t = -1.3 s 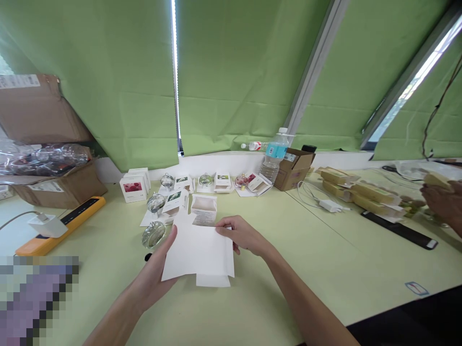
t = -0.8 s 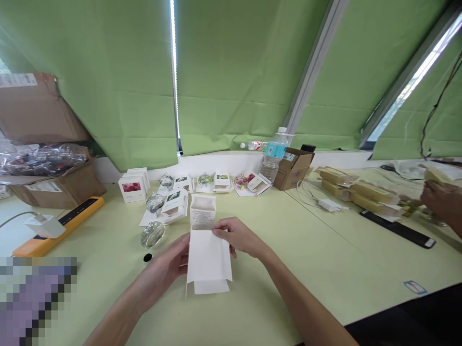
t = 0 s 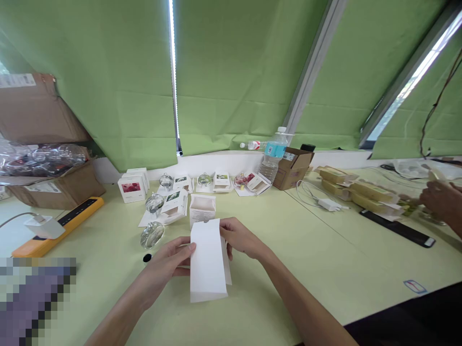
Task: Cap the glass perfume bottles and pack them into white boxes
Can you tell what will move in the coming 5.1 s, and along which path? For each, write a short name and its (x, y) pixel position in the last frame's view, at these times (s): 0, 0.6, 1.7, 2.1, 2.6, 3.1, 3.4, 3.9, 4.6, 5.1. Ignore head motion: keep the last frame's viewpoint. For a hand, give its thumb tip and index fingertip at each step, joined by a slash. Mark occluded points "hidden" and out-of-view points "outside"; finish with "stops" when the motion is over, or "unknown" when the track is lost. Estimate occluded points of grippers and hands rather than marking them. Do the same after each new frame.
white cardboard insert: (209, 260) (204, 254) (201, 251) (189, 232) (189, 230) (187, 228) (193, 222) (194, 220) stops
left hand: (195, 243)/(200, 237) (192, 236)/(200, 236) (187, 235)/(194, 230) (174, 225)/(181, 218) (175, 224)/(181, 218) (174, 224)/(180, 217) (186, 237)/(173, 207) (194, 247)/(189, 216) (192, 244)/(188, 217) (183, 234)/(188, 219)
right hand: (212, 228)/(214, 243) (216, 228)/(216, 242) (218, 231)/(214, 242) (217, 254)/(208, 205) (206, 258)/(197, 219) (204, 253)/(197, 225) (208, 245)/(202, 219) stops

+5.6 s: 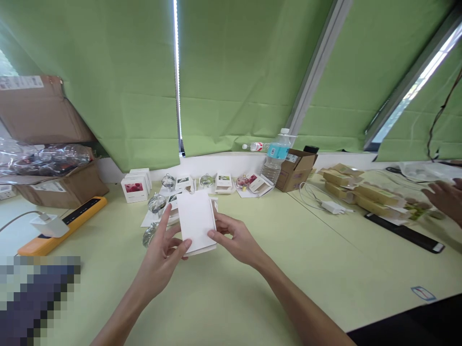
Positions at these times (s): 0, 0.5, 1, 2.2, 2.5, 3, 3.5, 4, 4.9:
white cardboard insert: (197, 222) (206, 232) (220, 213) (233, 201) (233, 201) (232, 202) (229, 204) (227, 207) (226, 209)
white printed perfume box: (207, 207) (207, 207) (207, 207) (207, 216) (207, 215) (211, 229) (219, 245) (221, 248) (217, 247)
left hand: (190, 238)/(173, 208) (194, 244)/(197, 225) (190, 240)/(190, 231) (203, 218)/(191, 199) (207, 220)/(194, 198) (203, 220)/(196, 205) (206, 231)/(211, 217) (208, 235)/(212, 221) (202, 232)/(204, 220)
right hand: (211, 231)/(204, 212) (209, 239)/(207, 231) (224, 216)/(224, 216) (237, 204)/(237, 207) (237, 204)/(237, 208) (236, 206)/(235, 210) (235, 208)/(231, 208) (231, 210)/(232, 214) (230, 212)/(234, 215)

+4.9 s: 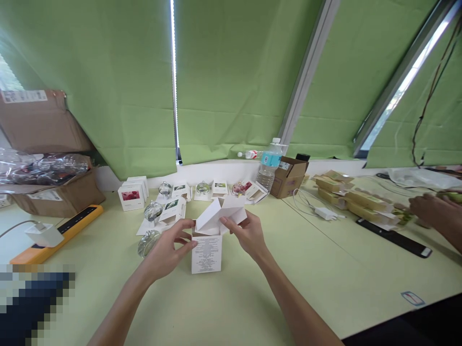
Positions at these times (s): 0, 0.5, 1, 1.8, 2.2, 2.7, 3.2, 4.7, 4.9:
white cardboard insert: (219, 216) (217, 218) (213, 221) (206, 215) (209, 214) (209, 216) (208, 215) (202, 227) (202, 228)
white printed perfume box: (206, 253) (207, 252) (202, 250) (198, 243) stops
left hand: (196, 239)/(198, 227) (197, 238)/(197, 227) (194, 237)/(195, 223) (191, 233)/(192, 221) stops
right hand: (223, 219)/(227, 222) (221, 222)/(223, 221) (216, 223)/(217, 221) (209, 219)/(213, 220) (211, 219)/(212, 218) (213, 217)/(212, 211) (217, 213)/(219, 197) (212, 233)/(212, 237) (213, 234)/(208, 232)

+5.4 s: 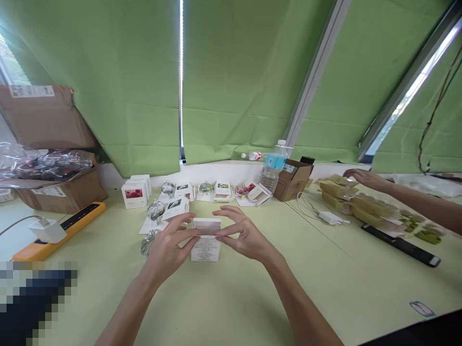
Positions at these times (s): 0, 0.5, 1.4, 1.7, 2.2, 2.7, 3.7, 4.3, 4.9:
left hand: (195, 236)/(203, 235) (194, 238)/(201, 239) (197, 228)/(197, 225) (197, 228)/(195, 224) (199, 230)/(195, 214) (199, 231)/(198, 223) (199, 228)/(196, 214) (198, 233)/(193, 220) (199, 240)/(193, 219)
right hand: (218, 237)/(212, 236) (217, 240)/(211, 240) (221, 222)/(219, 218) (222, 225)/(221, 220) (218, 229)/(215, 218) (218, 233)/(214, 219) (221, 228)/(212, 220) (219, 233)/(213, 218) (221, 224)/(213, 214)

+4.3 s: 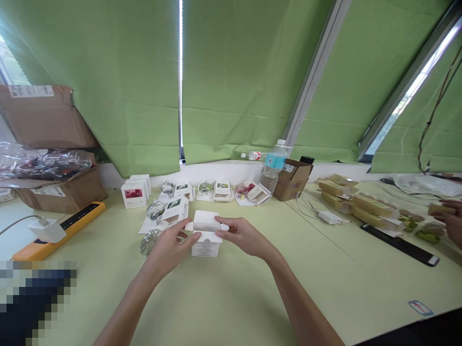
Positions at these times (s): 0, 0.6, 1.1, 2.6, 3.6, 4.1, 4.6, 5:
white printed perfume box: (206, 239) (207, 238) (206, 237) (215, 223) stops
shiny cylindrical bottle cap: (145, 267) (145, 267) (145, 267) (145, 267) (145, 267) (145, 267) (162, 263) (189, 248)
left hand: (198, 233)/(192, 220) (198, 239)/(193, 218) (196, 237)/(191, 215) (173, 214)/(175, 215) (155, 242)/(146, 253) (154, 269)/(151, 263) (166, 264)/(167, 262) (195, 251)/(195, 253)
right hand: (218, 232)/(213, 218) (220, 223)/(213, 214) (227, 223)/(215, 219) (224, 240)/(222, 230) (216, 259)/(219, 264) (212, 259)/(214, 267) (203, 259)/(207, 266) (199, 248)/(197, 261)

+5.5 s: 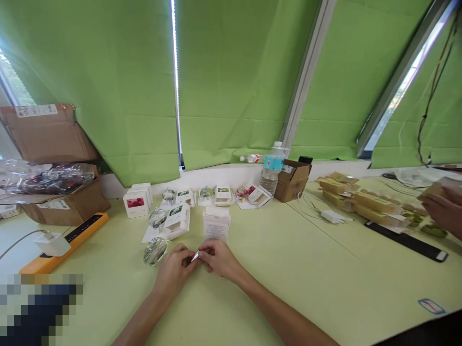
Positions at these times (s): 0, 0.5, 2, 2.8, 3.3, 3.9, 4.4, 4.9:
round glass perfume bottle: (155, 252) (155, 252) (155, 252) (155, 250) (155, 250) (165, 251) (174, 252) (178, 252)
small spray pump: hidden (196, 253) (203, 249) stops
left hand: (198, 258)/(198, 263) (195, 261)/(195, 266) (189, 266)/(192, 258) (165, 240)/(158, 256) (160, 249)/(152, 251) (169, 252)/(164, 254) (173, 255)/(173, 249) (177, 255)/(178, 248)
right hand: (199, 254)/(197, 257) (197, 259)/(195, 256) (207, 253)/(204, 251) (207, 246)/(205, 248) (207, 244)/(205, 251) (205, 246)/(210, 259) (204, 253)/(202, 261) (206, 253)/(208, 263)

